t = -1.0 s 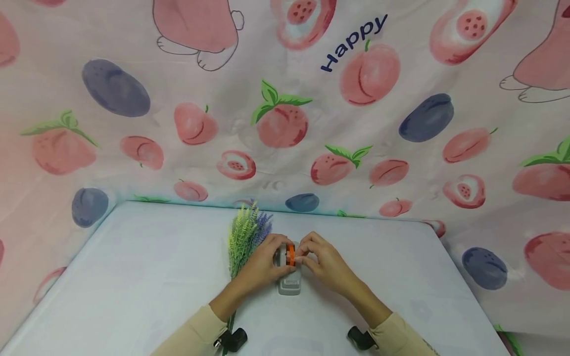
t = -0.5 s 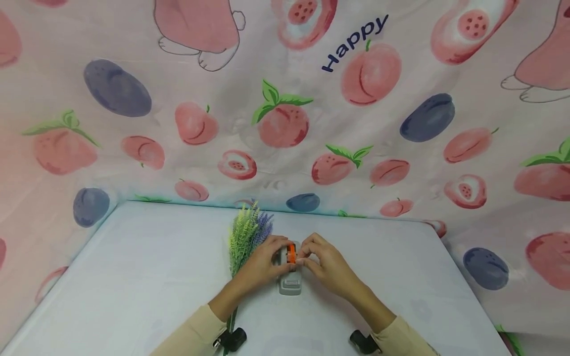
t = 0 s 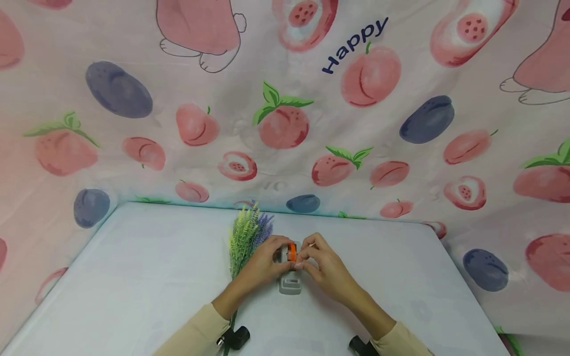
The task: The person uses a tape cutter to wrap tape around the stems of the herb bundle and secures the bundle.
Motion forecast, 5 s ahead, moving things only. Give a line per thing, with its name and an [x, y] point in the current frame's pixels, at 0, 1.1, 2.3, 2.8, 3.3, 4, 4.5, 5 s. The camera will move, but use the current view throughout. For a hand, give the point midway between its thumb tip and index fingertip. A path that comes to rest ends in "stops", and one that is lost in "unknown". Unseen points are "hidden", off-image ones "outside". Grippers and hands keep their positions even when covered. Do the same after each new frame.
right hand: [298, 266] [306, 265] [300, 280] [304, 262] [302, 259] [298, 267] [296, 273] [300, 275]

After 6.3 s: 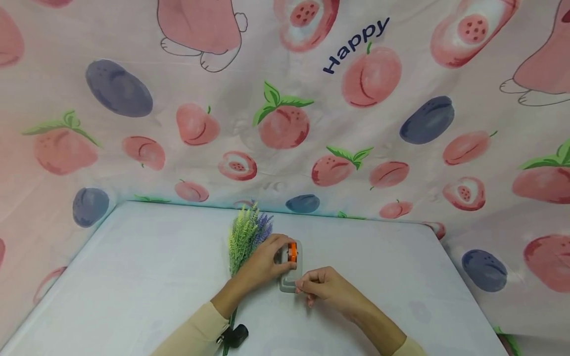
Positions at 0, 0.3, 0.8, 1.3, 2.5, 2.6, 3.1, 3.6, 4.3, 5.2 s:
strip of clear tape: [296, 277] [295, 278] [296, 279] [295, 282] [298, 289] [298, 289] [294, 288] [295, 289] [293, 291] [291, 297]
right hand: [297, 288] [296, 289] [298, 291] [296, 296] [302, 299] [302, 300] [297, 301] [298, 300] [296, 304] [292, 316]

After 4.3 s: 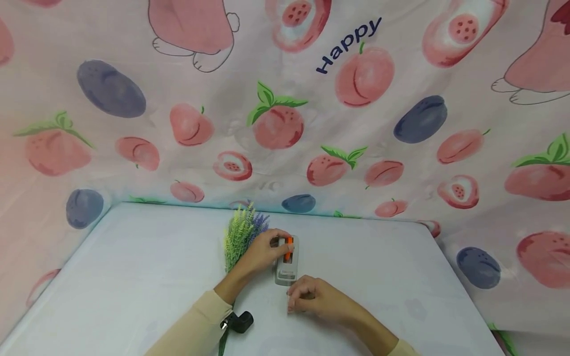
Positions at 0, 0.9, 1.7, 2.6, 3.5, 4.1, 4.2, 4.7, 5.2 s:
strip of clear tape: [289, 291] [287, 297] [290, 296] [289, 294] [289, 294] [291, 298] [291, 298] [288, 304] [287, 305]
right hand: [292, 304] [288, 316] [292, 306] [287, 295] [288, 295] [289, 294] [289, 294] [289, 305] [287, 306]

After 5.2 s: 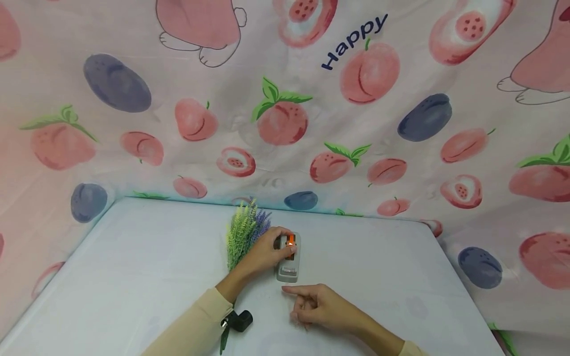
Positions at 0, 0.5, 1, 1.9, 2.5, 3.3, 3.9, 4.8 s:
strip of clear tape: [289, 301] [288, 302] [288, 313] [280, 296] [283, 295] [287, 292] [286, 291] [286, 296]
right hand: [288, 302] [289, 304] [291, 314] [290, 292] [286, 294] [290, 289] [289, 288] [288, 293]

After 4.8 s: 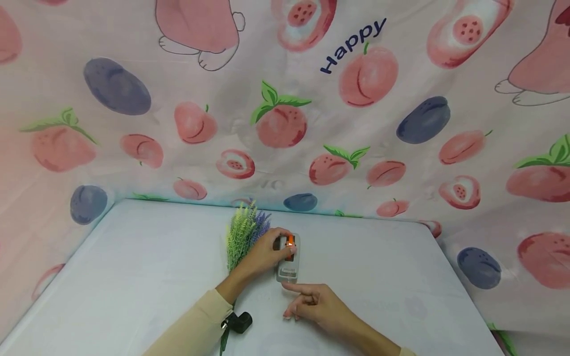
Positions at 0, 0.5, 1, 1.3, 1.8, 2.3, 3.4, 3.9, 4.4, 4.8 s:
strip of clear tape: [285, 298] [289, 293] [291, 292] [290, 291] [290, 300] [287, 298] [295, 281] [295, 274] [291, 275] [288, 276]
left hand: [296, 241] [296, 241] [296, 240] [296, 239] [296, 239] [296, 240] [286, 236] [253, 251] [236, 268] [232, 276]
right hand: [288, 294] [292, 291] [295, 289] [293, 289] [292, 296] [292, 297] [298, 280] [299, 272] [294, 275] [291, 276]

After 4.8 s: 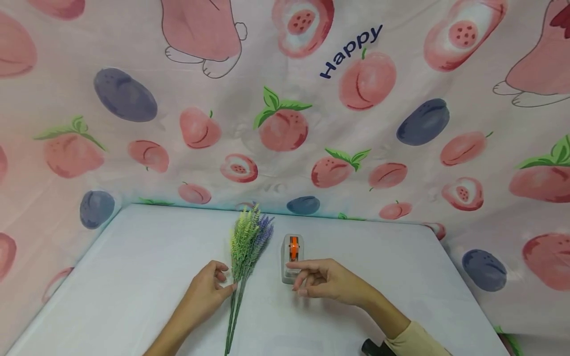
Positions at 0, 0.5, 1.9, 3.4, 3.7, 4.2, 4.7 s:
green and purple artificial herb bundle: [243, 265] [244, 266] [259, 246] [275, 241] [277, 242] [280, 241] [287, 241]
strip of clear tape: [291, 278] [288, 280] [283, 302] [281, 322] [282, 323] [282, 319] [275, 314]
left hand: [236, 278] [242, 291] [266, 271] [283, 272] [286, 273] [287, 273] [288, 279]
right hand: [294, 277] [293, 280] [288, 302] [286, 321] [288, 325] [286, 317] [284, 314]

